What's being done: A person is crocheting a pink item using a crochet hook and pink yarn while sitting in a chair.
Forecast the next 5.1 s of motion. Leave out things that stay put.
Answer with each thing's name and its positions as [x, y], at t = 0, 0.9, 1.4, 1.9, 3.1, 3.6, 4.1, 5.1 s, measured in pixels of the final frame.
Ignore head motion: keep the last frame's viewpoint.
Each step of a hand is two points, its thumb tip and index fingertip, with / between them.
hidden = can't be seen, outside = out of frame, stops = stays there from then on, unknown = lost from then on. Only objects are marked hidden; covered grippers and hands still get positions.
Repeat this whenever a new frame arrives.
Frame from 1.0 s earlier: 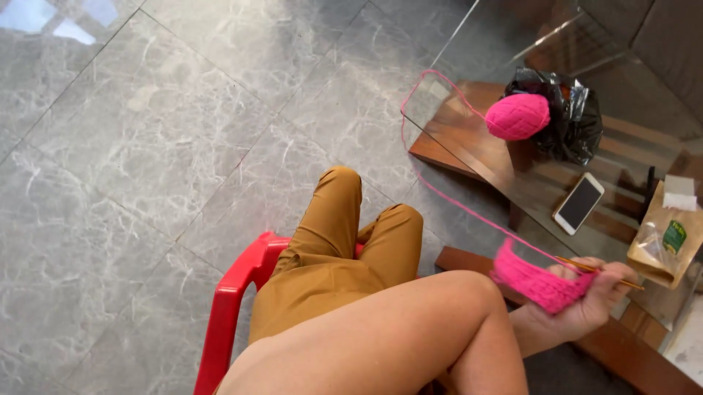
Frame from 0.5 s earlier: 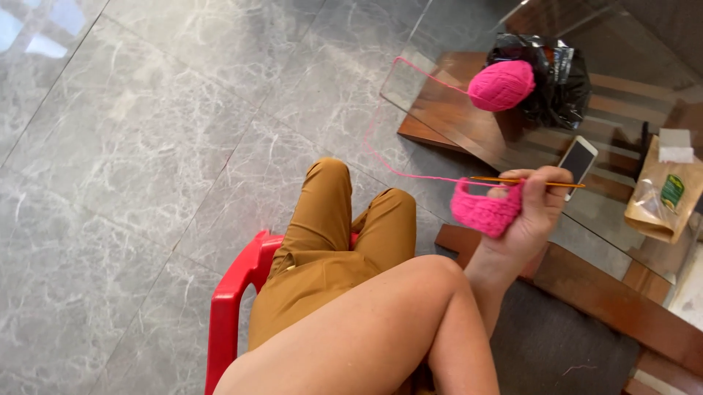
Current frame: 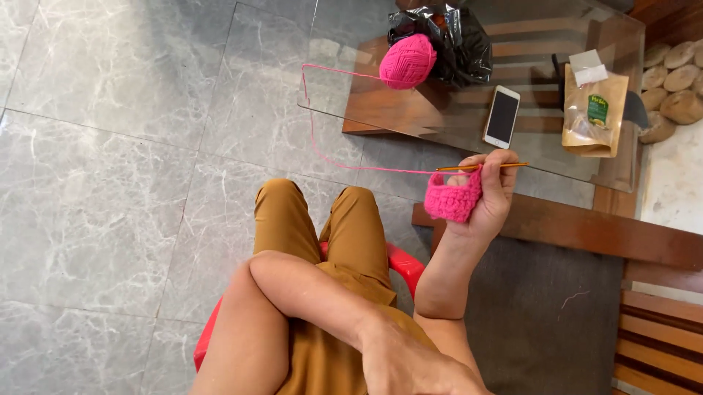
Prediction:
pink crocheted piece: [451, 199] [462, 213] [433, 208] [413, 202] [415, 217] [414, 223] [415, 223] [407, 221]
orange crochet hook: [481, 167] [502, 184] [458, 182] [449, 187] [444, 196] [433, 206] [447, 205] [450, 216]
left hand: [375, 313]/[424, 331] [429, 226]/[434, 201] [378, 200]/[394, 199] [357, 234]/[365, 230] [342, 205]/[340, 225] [397, 216]/[378, 133] [363, 186]/[383, 170] [412, 231]/[375, 145]
right hand: [496, 161]/[496, 162] [509, 178]/[511, 179] [462, 177]/[467, 179] [444, 179]/[452, 185] [449, 195]/[452, 195] [436, 201]/[441, 204] [456, 206]/[456, 206] [450, 213]/[453, 217]

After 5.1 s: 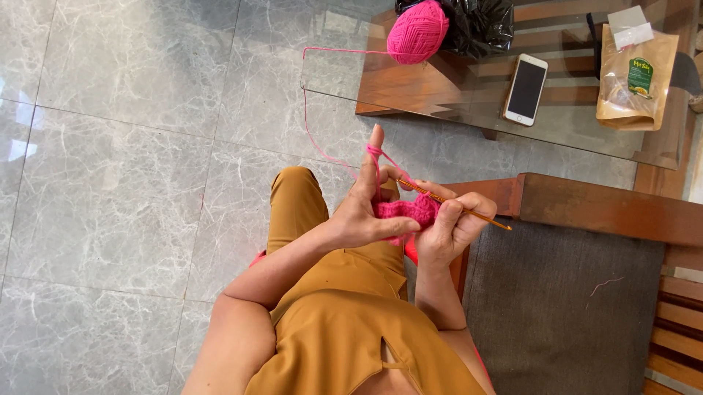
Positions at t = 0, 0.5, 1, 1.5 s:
orange crochet hook: [455, 205] [465, 230] [461, 201] [470, 217]
left hand: [414, 221]/[373, 130] [427, 215]/[398, 141] [409, 219]/[402, 151] [403, 214]/[399, 156]
right hand: [454, 202]/[459, 206] [450, 209]/[485, 229] [471, 198]/[471, 198] [471, 215]/[473, 219]

